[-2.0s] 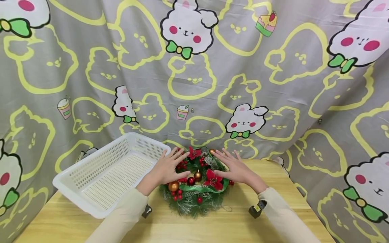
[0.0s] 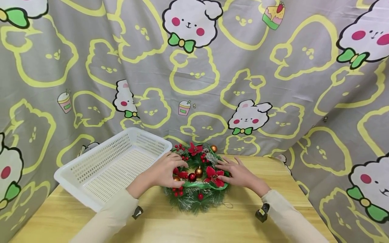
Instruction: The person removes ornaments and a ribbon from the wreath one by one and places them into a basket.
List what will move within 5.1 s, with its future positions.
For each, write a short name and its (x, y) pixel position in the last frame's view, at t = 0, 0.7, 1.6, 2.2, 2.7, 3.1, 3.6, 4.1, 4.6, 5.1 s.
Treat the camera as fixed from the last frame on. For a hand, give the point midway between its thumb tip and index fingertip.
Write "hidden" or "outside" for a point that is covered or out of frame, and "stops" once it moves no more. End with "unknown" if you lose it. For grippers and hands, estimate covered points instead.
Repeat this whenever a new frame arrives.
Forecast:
gold ball ornament: (176, 180) (176, 180) (175, 181) (178, 177) (181, 170) (179, 157) (161, 134) (143, 132) (134, 139) (133, 145)
left hand: (186, 177) (180, 182) (178, 185) (179, 180) (183, 173) (182, 160) (163, 135) (144, 131) (136, 139) (133, 144)

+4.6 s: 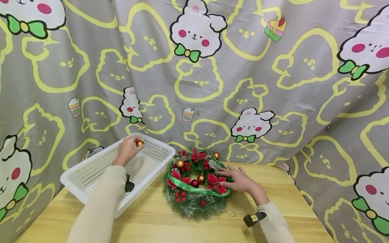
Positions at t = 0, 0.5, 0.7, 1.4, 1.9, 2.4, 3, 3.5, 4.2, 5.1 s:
gold ball ornament: (139, 144) (137, 149) (137, 151) (137, 154) stops
left hand: (141, 144) (138, 149) (137, 151) (137, 155) (138, 155) (138, 154) (144, 141) (162, 125) (189, 139) (192, 156)

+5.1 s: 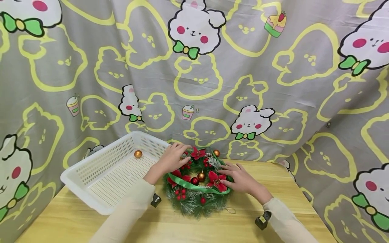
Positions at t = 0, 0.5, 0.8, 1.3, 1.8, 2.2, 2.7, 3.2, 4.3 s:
gold ball ornament: (180, 161) (180, 161) (180, 161) (180, 161) (181, 159) (183, 156) (186, 154) (189, 154) (184, 144)
left hand: (191, 154) (188, 159) (185, 163) (183, 164) (184, 161) (186, 157) (188, 156) (191, 156) (187, 147)

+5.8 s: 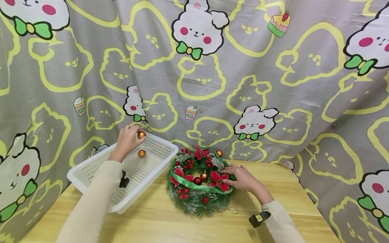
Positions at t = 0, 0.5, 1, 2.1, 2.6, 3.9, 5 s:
gold ball ornament: (142, 135) (136, 145) (135, 152) (135, 156) stops
left hand: (142, 135) (137, 146) (135, 152) (136, 154) (137, 149) (197, 142) (214, 160)

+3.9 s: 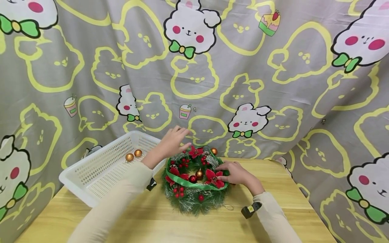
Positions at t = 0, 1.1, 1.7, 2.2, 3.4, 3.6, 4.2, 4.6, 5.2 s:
left hand: (192, 140) (208, 158) (204, 162) (204, 162) (202, 156) (201, 155) (200, 155) (200, 155) (207, 156)

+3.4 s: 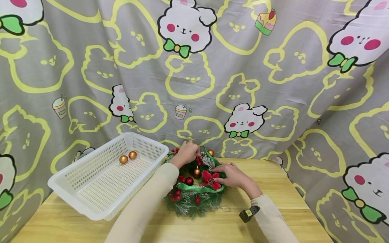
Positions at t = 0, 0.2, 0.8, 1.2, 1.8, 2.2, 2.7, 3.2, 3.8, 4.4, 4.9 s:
gold ball ornament: (197, 173) (197, 172) (197, 172) (196, 172) (199, 171) (200, 164) (190, 149) (174, 148) (153, 144) (136, 152) (135, 157)
left hand: (199, 157) (197, 156) (196, 156) (197, 157) (203, 157) (203, 149) (194, 138) (176, 136) (153, 131) (133, 140) (131, 145)

